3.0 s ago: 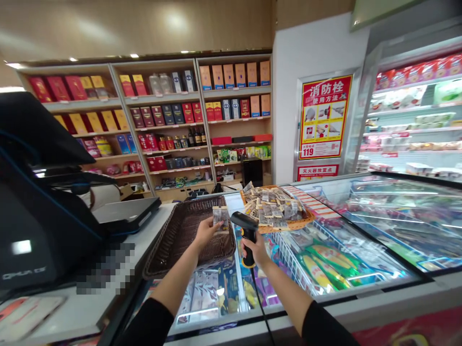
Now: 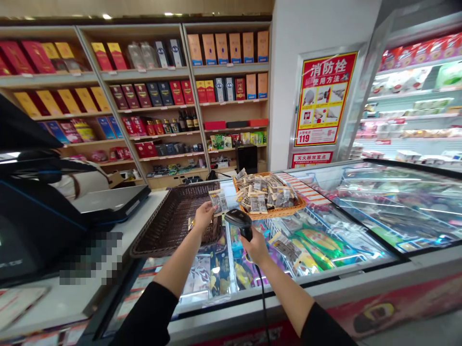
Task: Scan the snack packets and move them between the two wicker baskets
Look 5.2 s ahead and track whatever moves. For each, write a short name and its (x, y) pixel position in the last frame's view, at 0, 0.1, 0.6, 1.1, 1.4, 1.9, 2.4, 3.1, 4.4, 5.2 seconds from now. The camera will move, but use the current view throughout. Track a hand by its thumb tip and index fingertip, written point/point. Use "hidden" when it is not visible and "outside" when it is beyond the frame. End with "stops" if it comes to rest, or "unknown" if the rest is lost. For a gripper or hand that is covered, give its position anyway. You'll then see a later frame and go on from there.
black handheld barcode scanner: (242, 223) (243, 221) (245, 222) (272, 219) (325, 224) (335, 230) (266, 221) (232, 227) (283, 218) (245, 216)
clear snack packet with tan ends: (218, 202) (218, 202) (218, 203) (212, 212) (208, 218) (208, 218) (208, 218) (208, 218) (208, 218) hidden
clear snack packet with tan ends: (287, 249) (287, 249) (287, 249) (287, 249) (287, 249) (291, 232) (225, 208) (207, 207) (206, 215) (206, 215)
clear snack packet with tan ends: hidden hidden hidden hidden hidden hidden hidden hidden (245, 204) (225, 210)
left hand: (219, 207)/(217, 203) (219, 206)/(218, 203) (215, 205)/(215, 202) (215, 206)/(216, 196) (287, 242)/(282, 229) (294, 243)/(280, 230) (225, 205)/(218, 203) (203, 205)/(199, 206) (243, 204)/(239, 204) (222, 218)/(222, 214)
right hand: (241, 236)/(241, 233) (242, 236)/(242, 233) (243, 235)/(245, 235) (266, 229)/(270, 231) (316, 230)/(318, 230) (326, 235)/(327, 233) (265, 236)/(267, 235) (233, 244)/(233, 237) (274, 226)/(277, 231) (243, 231)/(245, 231)

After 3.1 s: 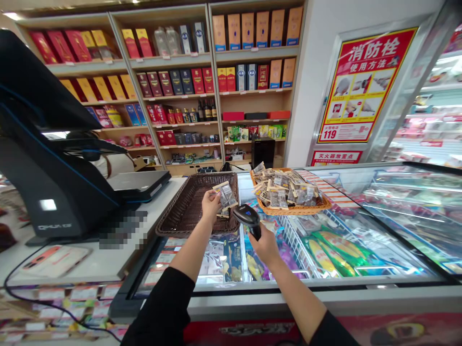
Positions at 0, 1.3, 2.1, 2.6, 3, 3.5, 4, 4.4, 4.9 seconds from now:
black handheld barcode scanner: (249, 218) (305, 215) (263, 208) (260, 217) (260, 216) (272, 208) (285, 206) (295, 205) (260, 216)
clear snack packet with tan ends: hidden (264, 197) (243, 200) (230, 197) (230, 197) (222, 197) hidden hidden hidden
clear snack packet with tan ends: hidden hidden hidden hidden hidden hidden hidden (265, 196) (236, 201)
left hand: (222, 194)/(217, 193) (262, 196)/(257, 196) (240, 208)/(240, 204) (230, 204)/(228, 203) (230, 205)/(227, 202) (224, 203)/(215, 191) (276, 197)/(268, 193) (261, 190)/(259, 196) (232, 203)/(231, 205)
right hand: (250, 234)/(249, 227) (294, 223)/(297, 228) (261, 223)/(262, 223) (261, 232)/(261, 228) (261, 231)/(261, 228) (269, 221)/(271, 222) unknown

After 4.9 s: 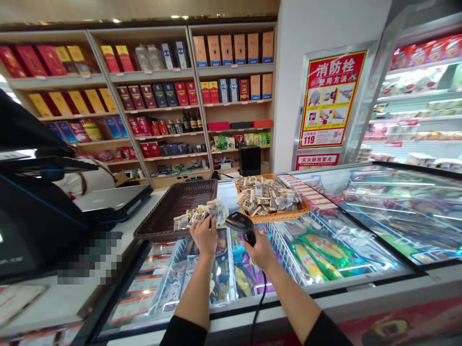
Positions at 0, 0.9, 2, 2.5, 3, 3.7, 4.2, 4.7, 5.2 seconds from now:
black handheld barcode scanner: (243, 226) (253, 222) (255, 215) (252, 219) (263, 216) (270, 214) (255, 217) (252, 220) (250, 226)
clear snack packet with tan ends: (218, 212) (200, 207) hidden hidden hidden hidden hidden hidden hidden
clear snack packet with tan ends: hidden hidden (231, 205) (231, 212) (197, 200) (191, 214) hidden hidden hidden
clear snack packet with tan ends: hidden hidden hidden hidden hidden (241, 197) (236, 213) (232, 223) (225, 216)
left hand: (214, 215)/(214, 217) (200, 213)/(196, 210) (228, 212)/(227, 213) (228, 218)/(227, 221) (194, 209)/(188, 206) (239, 197)/(230, 198) (233, 206)/(234, 205) (227, 215)/(229, 213) (224, 216)/(223, 213)
right hand: (243, 240)/(243, 235) (249, 233)/(252, 234) (250, 228)/(252, 228) (247, 231)/(249, 231) (256, 224)/(260, 228) (261, 221)/(264, 224) (248, 226)/(251, 227) (247, 231)/(251, 231) (254, 241)/(252, 236)

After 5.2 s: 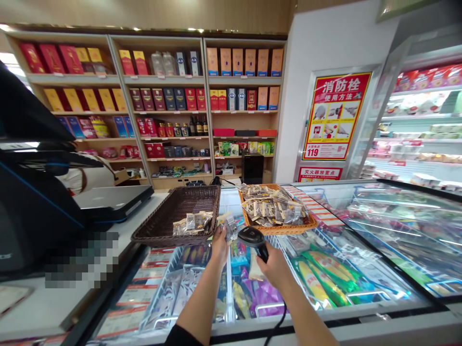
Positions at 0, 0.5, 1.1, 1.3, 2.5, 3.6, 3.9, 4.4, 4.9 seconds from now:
black handheld barcode scanner: (255, 239) (255, 237) (270, 230) (272, 230) (251, 238) (269, 233) (274, 229) (277, 227) (253, 232)
clear snack packet with tan ends: (227, 226) (229, 226) (204, 219) hidden hidden hidden hidden hidden hidden
clear snack packet with tan ends: hidden hidden hidden hidden (225, 225) (214, 210) hidden hidden hidden
clear snack packet with tan ends: hidden hidden hidden hidden hidden hidden hidden (261, 205) (226, 215)
left hand: (227, 226)/(226, 222) (229, 224)/(229, 220) (203, 220)/(195, 210) (237, 216)/(234, 210) (224, 221)/(232, 219) (219, 218)/(211, 206) (223, 214)/(220, 205) (260, 220)/(262, 206) (233, 222)/(230, 217)
right hand: (259, 256)/(256, 250) (257, 254)/(257, 251) (263, 239)/(267, 243) (264, 236)/(268, 240) (253, 254)/(252, 251) (261, 242)/(266, 245) (264, 235)/(268, 241) (267, 234)/(270, 238) (253, 247)/(253, 245)

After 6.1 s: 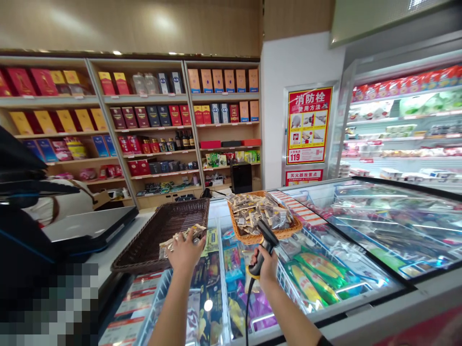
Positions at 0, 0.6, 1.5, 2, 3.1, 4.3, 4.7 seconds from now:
black handheld barcode scanner: (266, 237) (291, 244) (243, 249) (241, 251) (244, 249) (288, 240) (282, 236)
clear snack packet with tan ends: hidden (274, 217) (217, 239) (218, 239) (218, 238) hidden hidden
left hand: (203, 236)/(195, 228) (276, 221)/(275, 220) (213, 243)/(212, 237) (214, 243)/(213, 237) (214, 243)/(213, 238) (250, 222)/(254, 214) (253, 211)/(258, 204)
right hand: (259, 245)/(262, 249) (281, 244)/(283, 251) (246, 265)/(245, 260) (247, 268)/(245, 265) (248, 266)/(249, 265) (276, 244)/(279, 250) (272, 244)/(273, 249)

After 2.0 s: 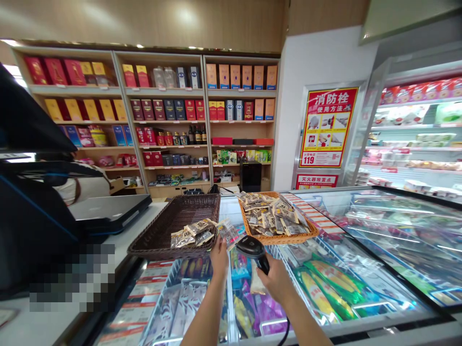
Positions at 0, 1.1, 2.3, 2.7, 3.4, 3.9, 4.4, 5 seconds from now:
black handheld barcode scanner: (253, 250) (257, 248) (304, 244) (297, 240) (255, 248) (271, 243) (311, 251) (304, 244)
clear snack packet with tan ends: hidden hidden hidden (271, 205) (236, 229) (234, 226) hidden hidden
left hand: (224, 239)/(224, 233) (225, 239)/(223, 233) (264, 221)/(268, 214) (266, 210)/(272, 204) (238, 241)/(236, 233) (230, 238)/(228, 226) (254, 224)/(257, 217) (268, 209)/(266, 214)
right hand: (260, 268)/(257, 264) (261, 266)/(261, 265) (291, 247)/(293, 254) (286, 246)/(287, 252) (257, 267)/(256, 262) (264, 256)/(267, 259) (300, 250)/(302, 257) (292, 247)/(291, 254)

